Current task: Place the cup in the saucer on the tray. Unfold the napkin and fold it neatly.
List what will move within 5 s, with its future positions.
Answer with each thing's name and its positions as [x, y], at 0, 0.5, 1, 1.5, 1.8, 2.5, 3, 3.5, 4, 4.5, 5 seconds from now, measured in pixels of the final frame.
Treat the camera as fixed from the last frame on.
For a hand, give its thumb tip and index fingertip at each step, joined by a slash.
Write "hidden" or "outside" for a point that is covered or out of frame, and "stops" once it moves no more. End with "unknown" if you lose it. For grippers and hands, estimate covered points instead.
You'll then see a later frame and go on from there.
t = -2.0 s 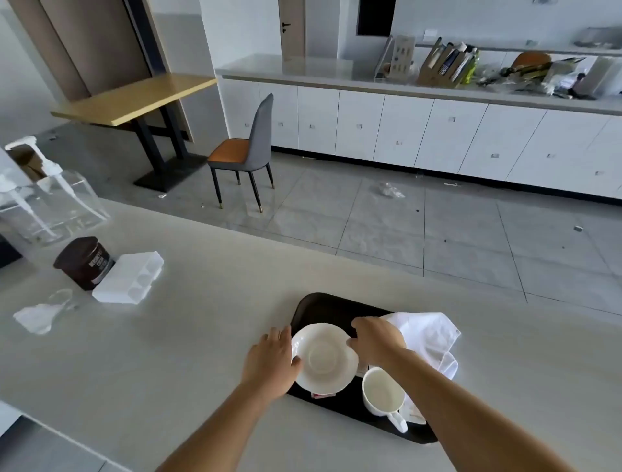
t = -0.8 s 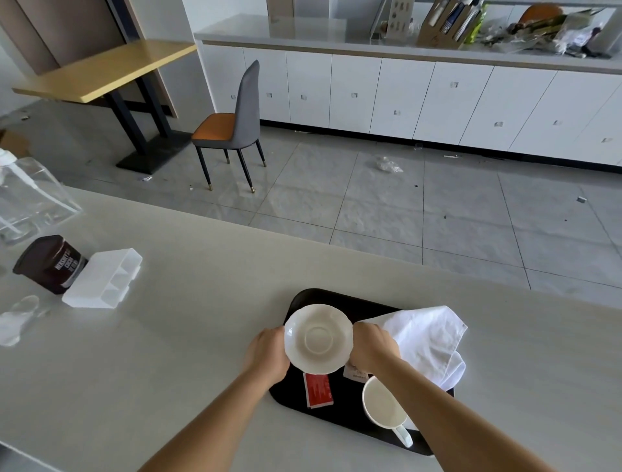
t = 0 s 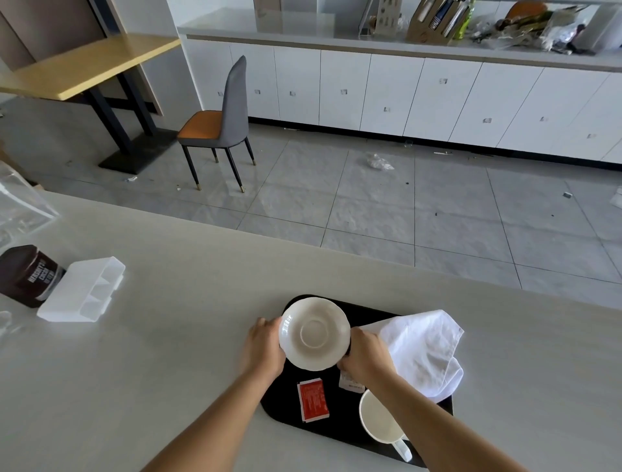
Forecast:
white cup: [383, 418] [383, 418] [387, 419] [372, 402] [330, 338] [314, 331] stops
white cloth napkin: [420, 352] [420, 352] [420, 352] [420, 352] [420, 352] [420, 352] [420, 352] [420, 352] [420, 352] [407, 359] [444, 352]
left hand: [274, 345]/[285, 330] [281, 375]/[282, 348] [275, 390]/[266, 354] [268, 388]/[265, 354] [265, 389]/[265, 355] [266, 390]/[265, 355] [265, 389]/[265, 356] [268, 388]/[263, 356] [332, 401]/[336, 390] [390, 370]/[378, 371] [416, 358]/[426, 351]
right hand: [350, 363]/[350, 352] [376, 369]/[376, 366] [396, 461]/[406, 453] [379, 432]/[386, 449] [337, 361]/[342, 379] [304, 351]/[313, 363] [296, 350]/[307, 357] [313, 356]/[319, 368] [435, 374]/[434, 370] [429, 371]/[443, 352] [484, 361]/[485, 365]

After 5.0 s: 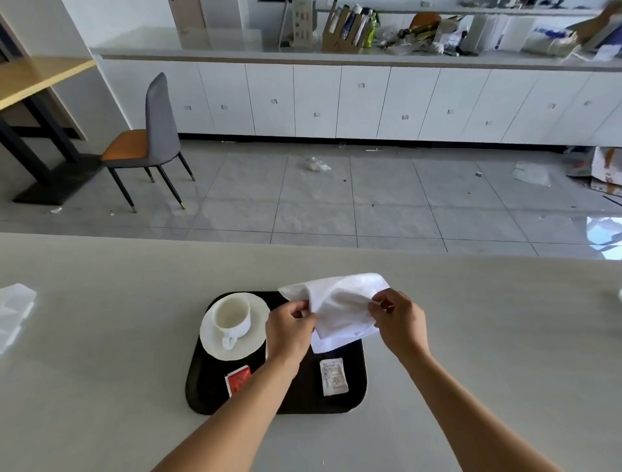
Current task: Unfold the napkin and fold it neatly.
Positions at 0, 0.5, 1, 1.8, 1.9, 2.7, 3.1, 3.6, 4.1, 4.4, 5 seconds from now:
white cloth napkin: [341, 308] [427, 328] [436, 360] [535, 383] [543, 392] [566, 390] [545, 433] [532, 438] [510, 420] [521, 431] [524, 428]
left hand: [315, 317]/[321, 309] [364, 305]/[370, 298] [393, 342]/[391, 334] [449, 367]/[449, 364] [446, 380]/[427, 372] [445, 368]/[450, 369] [422, 424]/[406, 413] [445, 376]/[437, 377] [438, 393]/[436, 374] [444, 433]/[414, 404] [478, 378]/[459, 393]
right hand: [374, 309]/[372, 311] [549, 320]/[545, 315] [442, 380]/[437, 385] [610, 418]/[615, 418] outside outside outside [584, 415]/[574, 399] [557, 394]/[560, 370] [594, 421]/[599, 389] [548, 400]/[554, 367]

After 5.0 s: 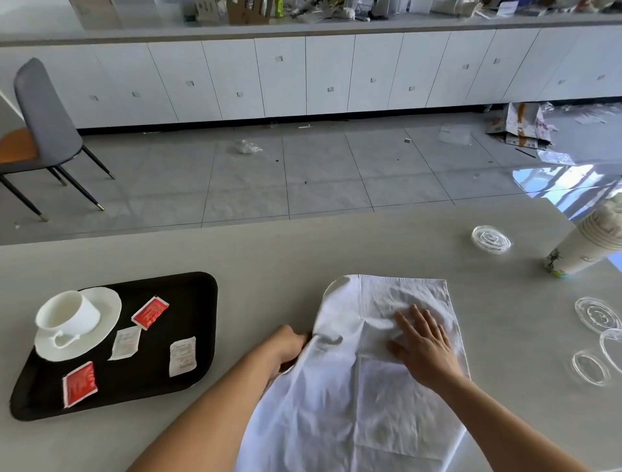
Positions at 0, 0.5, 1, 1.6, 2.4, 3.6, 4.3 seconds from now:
white cloth napkin: [358, 370] [350, 363] [338, 349] [332, 340] [334, 346] [337, 349] [339, 349]
left hand: [318, 332]/[306, 349] [254, 317]/[248, 316] [299, 340]/[285, 306] [293, 327]/[279, 297] [297, 374]/[282, 339] outside/[273, 460] outside
right hand: [390, 340]/[400, 309] [381, 333]/[390, 300] [369, 311]/[372, 282] [413, 351]/[426, 319] [432, 355]/[433, 337] [416, 415]/[418, 388] [442, 443]/[433, 415]

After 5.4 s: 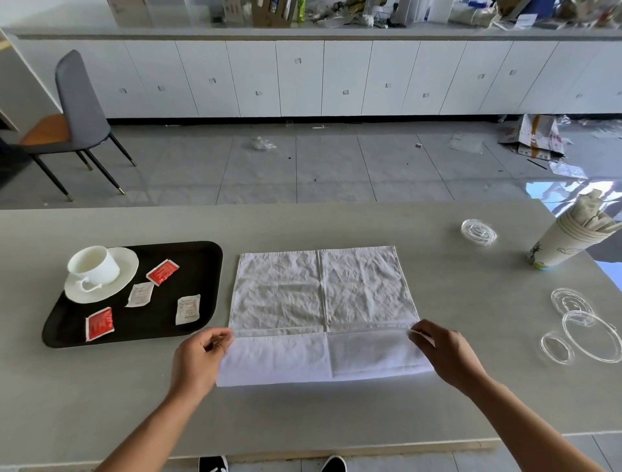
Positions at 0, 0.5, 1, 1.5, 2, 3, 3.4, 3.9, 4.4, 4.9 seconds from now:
white cloth napkin: [326, 326] [322, 310] [321, 287] [321, 287] [322, 291] [325, 287] [320, 291] stops
left hand: [231, 339]/[233, 334] [227, 306]/[229, 296] [237, 255]/[237, 251] [241, 251]/[242, 249] [240, 255]/[241, 255] [280, 302]/[268, 283] [278, 305]/[268, 282] [264, 325]/[251, 307] [247, 335]/[227, 333] [243, 318]/[235, 322]
right hand: [411, 336]/[415, 340] [406, 288]/[400, 288] [392, 253]/[393, 256] [385, 247]/[387, 250] [386, 249]/[388, 252] [296, 304]/[302, 278] [377, 300]/[393, 275] [380, 310]/[398, 283] [349, 309]/[360, 280] [346, 312]/[361, 281]

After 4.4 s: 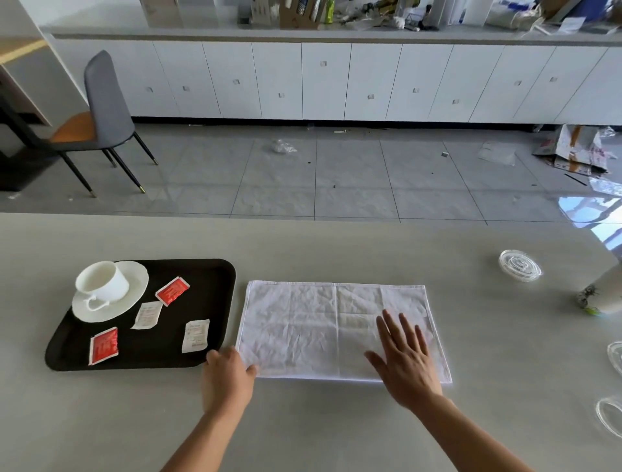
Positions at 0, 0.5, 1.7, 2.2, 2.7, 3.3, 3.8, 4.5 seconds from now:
white cloth napkin: [338, 329] [339, 329] [377, 323] [389, 333] [393, 331] [376, 339] [370, 344] [368, 351]
left hand: [256, 370]/[235, 366] [253, 352]/[244, 357] [415, 362]/[422, 356] [437, 394]/[439, 388] [390, 359]/[384, 329] [354, 366]/[336, 331] [331, 405]/[329, 390] [325, 406]/[321, 399]
right hand: [370, 350]/[384, 316] [367, 353]/[385, 317] [396, 295]/[410, 304] [421, 310]/[427, 316] [422, 321]/[432, 302] [409, 363]/[419, 331] [409, 394]/[412, 363] [421, 400]/[416, 385]

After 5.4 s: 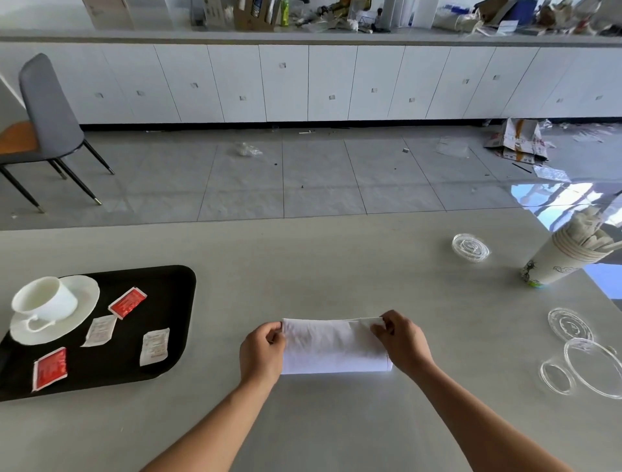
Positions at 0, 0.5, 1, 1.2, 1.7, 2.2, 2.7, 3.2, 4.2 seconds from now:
white cloth napkin: [334, 346] [331, 345] [327, 343] [327, 344] [328, 345] [334, 344] [334, 344] [332, 342] [354, 327]
left hand: [278, 336]/[283, 328] [277, 337]/[276, 326] [318, 362]/[304, 328] [318, 363]/[303, 328] [306, 361]/[284, 333] [288, 351]/[286, 359] [285, 354]/[285, 364] [285, 346]/[288, 352] [360, 347]/[366, 334]
right hand: [377, 326]/[381, 326] [371, 321]/[377, 315] [326, 348]/[334, 316] [327, 346]/[339, 314] [336, 343]/[351, 310] [319, 327]/[324, 308] [321, 335]/[324, 315] [330, 357]/[332, 329] [379, 339]/[378, 347]

